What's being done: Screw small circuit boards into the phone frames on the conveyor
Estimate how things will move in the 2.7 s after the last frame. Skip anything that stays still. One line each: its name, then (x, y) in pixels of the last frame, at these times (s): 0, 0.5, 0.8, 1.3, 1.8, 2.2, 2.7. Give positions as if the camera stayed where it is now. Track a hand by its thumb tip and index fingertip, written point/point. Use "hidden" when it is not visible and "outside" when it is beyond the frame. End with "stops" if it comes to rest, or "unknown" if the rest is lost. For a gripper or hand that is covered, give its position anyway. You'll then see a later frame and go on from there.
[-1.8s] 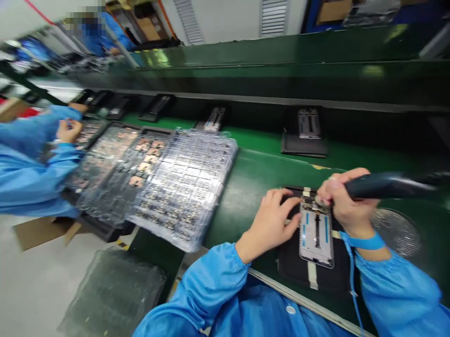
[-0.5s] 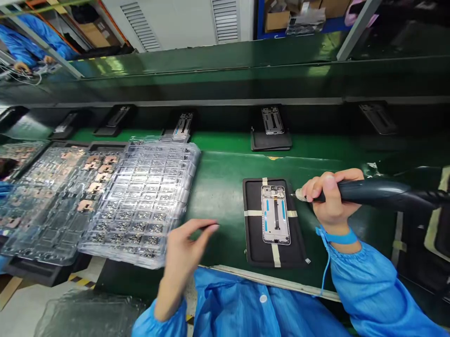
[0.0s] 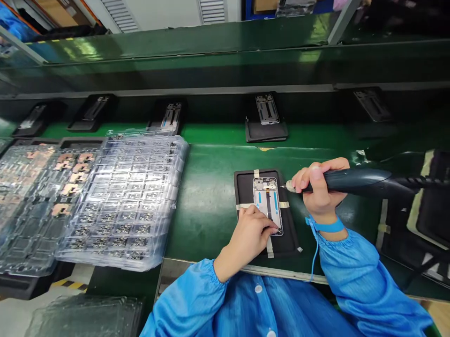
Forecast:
dark electric screwdriver: (355, 182) (356, 180) (375, 184) (414, 180) (396, 176) (405, 184) (337, 200)
small black circuit board: (273, 229) (273, 229) (273, 230) (275, 210) (275, 210) (277, 211) (280, 211)
left hand: (281, 231)/(279, 225) (275, 227)/(276, 228) (270, 227)/(268, 225) (271, 207)/(269, 206) (270, 208)/(272, 205) (270, 208)/(276, 204) (272, 210)/(280, 203)
right hand: (311, 168)/(319, 174) (314, 167)/(323, 173) (335, 169)/(344, 174) (368, 166)/(374, 172) (355, 165)/(362, 171) (355, 171)/(364, 176) (299, 202)/(302, 198)

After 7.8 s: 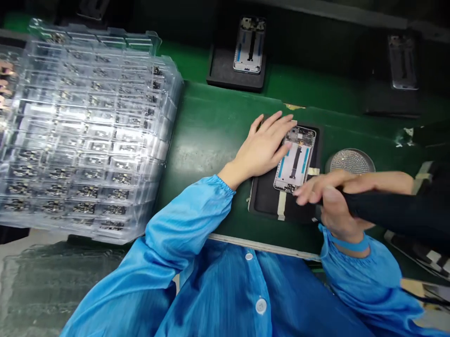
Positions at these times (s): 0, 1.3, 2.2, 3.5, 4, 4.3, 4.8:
dark electric screwdriver: (390, 210) (402, 185) (392, 205) (358, 191) (371, 189) (398, 194) (399, 175)
left hand: (293, 141)/(302, 122) (282, 182)/(305, 138) (287, 180)/(304, 140) (295, 184)/(319, 139) (296, 184)/(315, 139) (293, 180)/(304, 134) (282, 179)/(291, 135)
right hand: (317, 185)/(318, 199) (438, 166)/(431, 176) (377, 215)/(375, 206) (375, 189)/(356, 208) (367, 183)/(353, 205) (346, 185)/(355, 187) outside/(364, 155)

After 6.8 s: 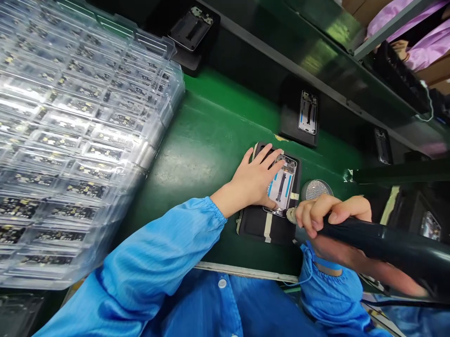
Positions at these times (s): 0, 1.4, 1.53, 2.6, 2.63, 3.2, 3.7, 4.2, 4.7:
dark electric screwdriver: (373, 243) (369, 217) (344, 204) (417, 215) (417, 214) (362, 184) (334, 181) (306, 175) (414, 217)
taped black tray with phone frame: (271, 194) (271, 194) (271, 194) (271, 194) (271, 194) (271, 194) (271, 194) (271, 194) (256, 192)
small black circuit board: (278, 212) (278, 212) (278, 212) (278, 212) (278, 212) (278, 212) (278, 212) (278, 212) (268, 210)
left hand: (272, 207)/(282, 163) (273, 163)/(275, 149) (271, 156)/(273, 144) (247, 185)/(253, 178) (247, 185)/(253, 178) (250, 187)/(256, 179) (249, 188)/(255, 179) (248, 185)/(251, 180) (221, 155)/(219, 144)
right hand: (369, 249)/(332, 228) (312, 197)/(315, 203) (306, 195)/(307, 194) (390, 192)/(374, 198) (385, 189)/(369, 195) (336, 170)/(322, 173) (301, 169)/(301, 170) (276, 172)/(282, 175) (384, 187)/(379, 193)

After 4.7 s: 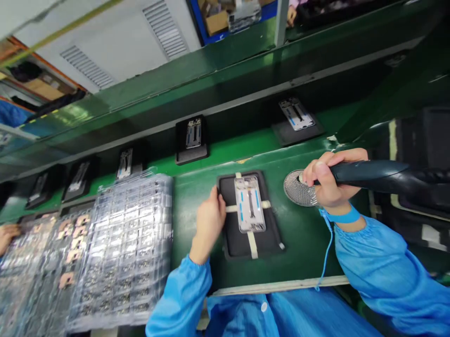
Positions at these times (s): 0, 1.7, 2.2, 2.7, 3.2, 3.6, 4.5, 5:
dark electric screwdriver: (366, 174) (393, 153) (362, 157) (359, 159) (331, 166) (290, 171) (292, 190) (308, 186)
taped black tray with phone frame: (248, 213) (252, 123) stops
plain black tray with phone frame: (295, 120) (253, 227) (265, 228) stops
left hand: (217, 197)/(215, 188) (232, 250)/(243, 243) (251, 201)/(250, 184) (254, 203)/(252, 185) (258, 198)/(258, 183) (263, 199)/(262, 184) (170, 219)/(176, 218) (107, 261)/(95, 268)
right hand: (314, 165)/(329, 164) (347, 146)/(356, 151) (323, 154)/(332, 157) (318, 156)/(329, 159) (291, 170)/(300, 169) (257, 179)/(270, 175) (267, 193)/(287, 184) unknown

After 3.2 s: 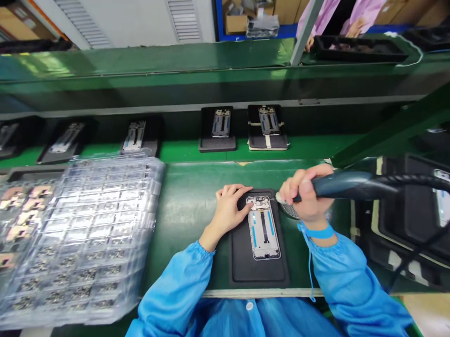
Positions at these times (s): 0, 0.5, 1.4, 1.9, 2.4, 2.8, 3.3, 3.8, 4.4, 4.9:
dark electric screwdriver: (337, 185) (298, 183) (293, 202) (309, 200) (326, 199) (341, 198) (341, 194) (353, 192) (380, 186) (361, 183)
small black circuit board: hidden hidden hidden (36, 277) (39, 252) (191, 232) (276, 253) (275, 254) (272, 246) (269, 227)
left hand: (249, 204)/(252, 189) (254, 205)/(256, 191) (154, 210)/(160, 210) (60, 248)/(42, 255) (77, 235)/(47, 247) (189, 225)/(182, 228) (264, 249)/(269, 250) (263, 250)/(267, 248) (257, 239)/(256, 227) (259, 224)/(256, 211)
right hand: (300, 182)/(305, 183) (264, 184)/(275, 183) (269, 200)/(287, 195) unknown

